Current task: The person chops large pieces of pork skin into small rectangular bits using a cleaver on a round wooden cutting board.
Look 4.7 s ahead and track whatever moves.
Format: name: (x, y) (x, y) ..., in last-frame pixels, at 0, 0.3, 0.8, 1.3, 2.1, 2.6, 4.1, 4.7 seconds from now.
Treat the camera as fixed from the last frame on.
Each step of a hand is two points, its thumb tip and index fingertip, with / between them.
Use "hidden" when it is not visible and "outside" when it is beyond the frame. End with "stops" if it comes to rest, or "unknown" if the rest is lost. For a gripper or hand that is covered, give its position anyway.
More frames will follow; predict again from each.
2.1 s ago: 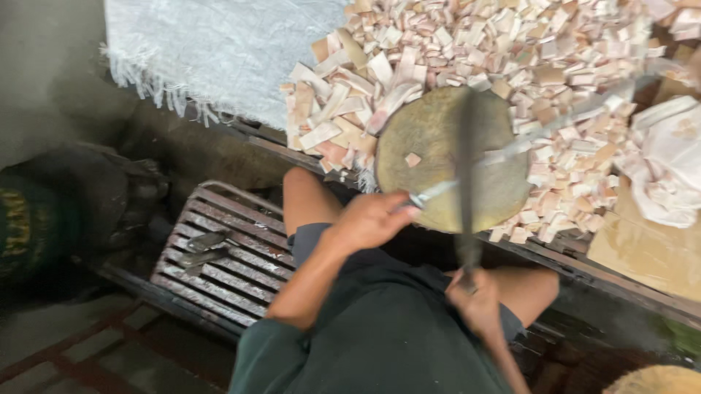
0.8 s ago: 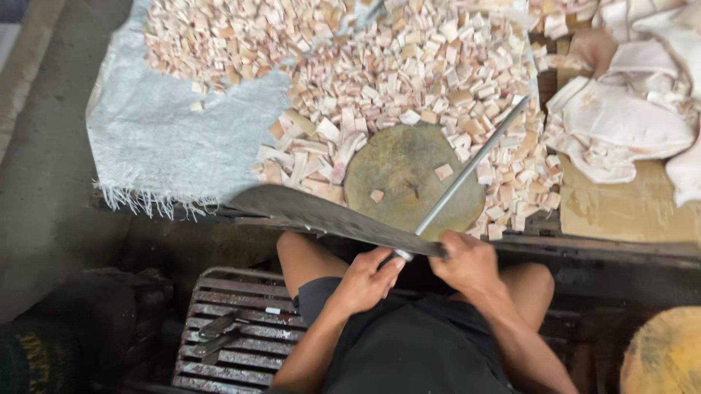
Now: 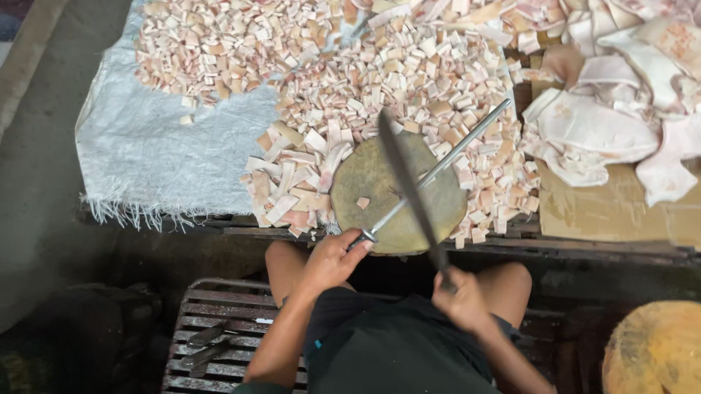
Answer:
long steel cleaver: (416, 202) (330, 222) (573, 185) (319, 221) (407, 218) (395, 241) (430, 181) (410, 203)
honing steel with red and black handle: (427, 178) (443, 181) (488, 188) (428, 179) (425, 144) (389, 161) (276, 131) (276, 131)
left hand: (370, 245)/(367, 239) (387, 267)/(387, 272) (396, 256)/(396, 247) (375, 256)/(377, 263) (377, 219)/(373, 219) (363, 226)/(362, 230) (356, 133)/(324, 122) (333, 126)/(316, 108)
right hand: (433, 295)/(436, 292) (442, 249)/(448, 236) (506, 223)/(515, 215) (416, 255)/(423, 245) (433, 284)/(436, 279) (425, 276)/(429, 273) (435, 239)/(434, 235) (444, 243)/(445, 241)

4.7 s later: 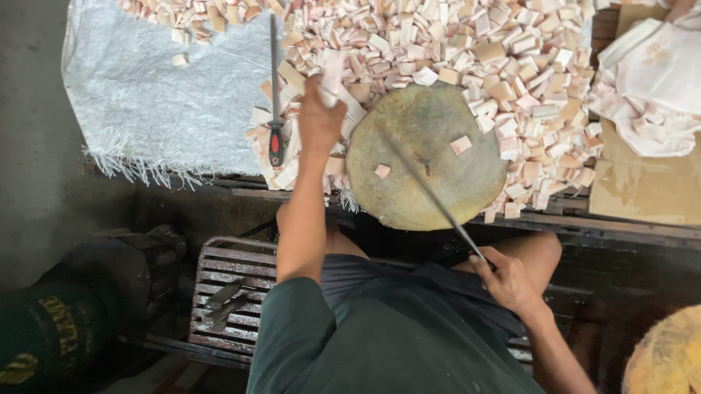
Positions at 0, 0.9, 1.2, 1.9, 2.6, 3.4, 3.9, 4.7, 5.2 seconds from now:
long steel cleaver: (436, 201) (510, 160) (494, 192) (492, 204) (467, 210) (432, 217) (429, 214) (451, 208) (478, 200)
pale pink pork skin strip: (331, 74) (336, 96) (436, 189) (430, 207) (418, 206) (414, 207) (406, 205) (425, 208) hidden
pork skin strip with red mark: hidden hidden hidden hidden hidden hidden hidden (368, 223) (410, 197)
left hand: (342, 102)/(321, 77) (341, 124)/(322, 103) (417, 190)/(424, 173) (393, 216)/(401, 196) (397, 223)/(399, 206) (401, 222)/(399, 210) (402, 216)/(398, 206) (380, 195)/(370, 187) (397, 213)/(389, 186)
right hand: (473, 258)/(475, 252) (521, 229)/(521, 223) (504, 262)/(508, 253) (499, 299)/(516, 276) (490, 292)/(498, 264) (474, 293)/(480, 264) (465, 291)/(463, 265) (471, 292)/(482, 265) (494, 278)/(504, 250)

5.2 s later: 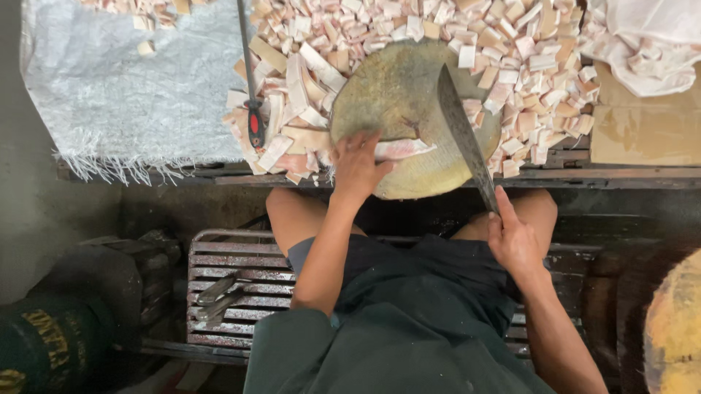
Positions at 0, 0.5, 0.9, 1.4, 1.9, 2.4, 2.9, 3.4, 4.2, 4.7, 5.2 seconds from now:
long steel cleaver: (468, 144) (476, 128) (482, 124) (446, 157) (430, 161) (486, 130) (501, 125) (463, 124) (403, 166) (406, 178) (485, 93)
curved pork skin strip: (296, 83) (296, 83) (296, 83) (296, 83) (296, 83) (296, 83) (296, 83) (296, 83) (296, 83) (296, 83) (291, 69)
left hand: (387, 168)/(375, 140) (390, 172)/(390, 147) (391, 171)/(391, 149) (394, 172)/(392, 151) (395, 169)/(392, 152) (381, 177)/(375, 154) (384, 173)/(382, 155) (391, 170)/(383, 155) (390, 179)/(375, 162) (324, 110)/(323, 92) (307, 73)/(296, 61)
right hand: (492, 221)/(500, 191) (490, 238)/(505, 208) (500, 232)/(516, 200) (481, 242)/(484, 207) (476, 241)/(479, 212) (486, 239)/(502, 213) (494, 231)/(511, 205) (485, 231)/(497, 204) (455, 236)/(457, 225) (463, 235)/(457, 205) (499, 169)/(509, 140)

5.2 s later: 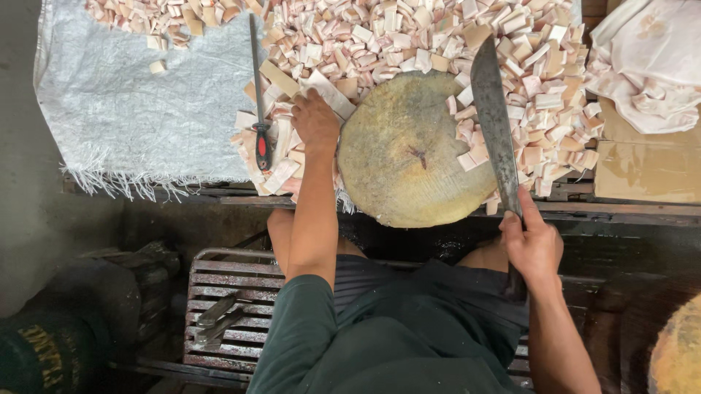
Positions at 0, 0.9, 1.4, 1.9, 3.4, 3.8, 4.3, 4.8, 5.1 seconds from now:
long steel cleaver: (498, 142) (493, 185) (463, 200) (410, 229) (407, 211) (449, 191) (446, 209) (436, 208) (477, 173)
curved pork skin strip: (307, 104) (390, 172) (389, 216) (378, 239) hidden hidden hidden hidden hidden
thick pork skin strip: hidden hidden hidden hidden (352, 223) (410, 203) stops
left hand: (321, 107)/(311, 94) (369, 173)/(370, 162) (371, 213)/(371, 206) (381, 244)/(363, 217) (358, 219)/(361, 215) (406, 219)/(398, 196) (398, 225)/(397, 207) (400, 221)/(396, 209) (402, 219)/(397, 209)
right hand: (510, 218)/(521, 189) (494, 271)/(513, 238) (488, 290)/(497, 258) (455, 307)/(451, 275) (453, 285)/(449, 254) (481, 265)/(486, 234) (486, 285)/(488, 253) (476, 287)/(476, 254) (487, 285)/(499, 259)

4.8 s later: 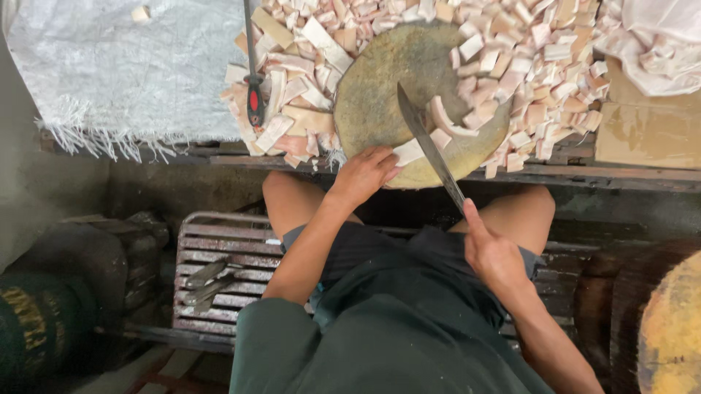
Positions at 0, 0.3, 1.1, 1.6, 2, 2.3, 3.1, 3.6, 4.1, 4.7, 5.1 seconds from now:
long steel cleaver: (434, 156) (476, 116) (443, 141) (519, 137) (417, 194) (454, 127) (462, 138) (444, 147) (438, 134) (443, 141) (442, 135)
thin curled pork skin strip: (447, 124) (447, 124) (447, 124) (448, 123) (335, 78) (415, 142) (410, 155) (408, 152) (404, 151) (399, 155) hidden
left hand: (397, 171)/(393, 159) (399, 169)/(394, 159) (401, 170)/(395, 157) (434, 119)/(443, 108) (340, 89)/(339, 76) (394, 156)/(400, 142) (400, 172)/(399, 158) (403, 168)/(399, 157) (406, 173)/(396, 161) (366, 118)/(366, 107) (348, 48)/(306, 34)
right hand: (472, 235)/(473, 201) (483, 230)/(496, 202) (477, 224)/(483, 190) (512, 220)/(531, 189) (476, 251)/(471, 217) (487, 198)/(488, 167) (490, 228)/(499, 195) (480, 230)/(483, 196) (480, 230)/(482, 197) (475, 229)/(479, 195) (472, 213)/(476, 181)

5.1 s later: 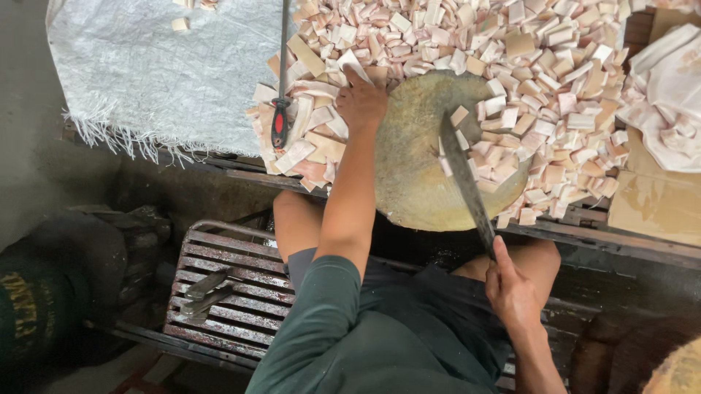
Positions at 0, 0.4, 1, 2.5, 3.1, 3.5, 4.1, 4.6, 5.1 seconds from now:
long steel cleaver: (468, 186) (484, 174) (483, 193) (407, 216) (478, 218) (502, 192) (513, 195) (497, 189) (469, 192)
wide white pork skin strip: (356, 71) (356, 61) (446, 206) (381, 208) (412, 198) (442, 214) (433, 217) (424, 212) (435, 205)
flat tan pork skin strip: hidden hidden hidden (393, 176) (394, 131) (405, 130) stops
left hand: (381, 85)/(341, 67) (369, 81)/(351, 57) (436, 210)/(443, 158) (391, 211)/(381, 211) (395, 166)/(383, 142) (408, 217)/(414, 195) (407, 224)/(412, 205) (408, 221)/(409, 204) (419, 219)/(414, 202)
right hand: (491, 269)/(498, 239) (495, 257)/(507, 230) (500, 278)/(512, 249) (451, 287)/(446, 257) (497, 301)/(508, 271) (519, 293)/(535, 265) (525, 302)/(543, 274) (511, 300)/(526, 270) (497, 297)/(507, 265)

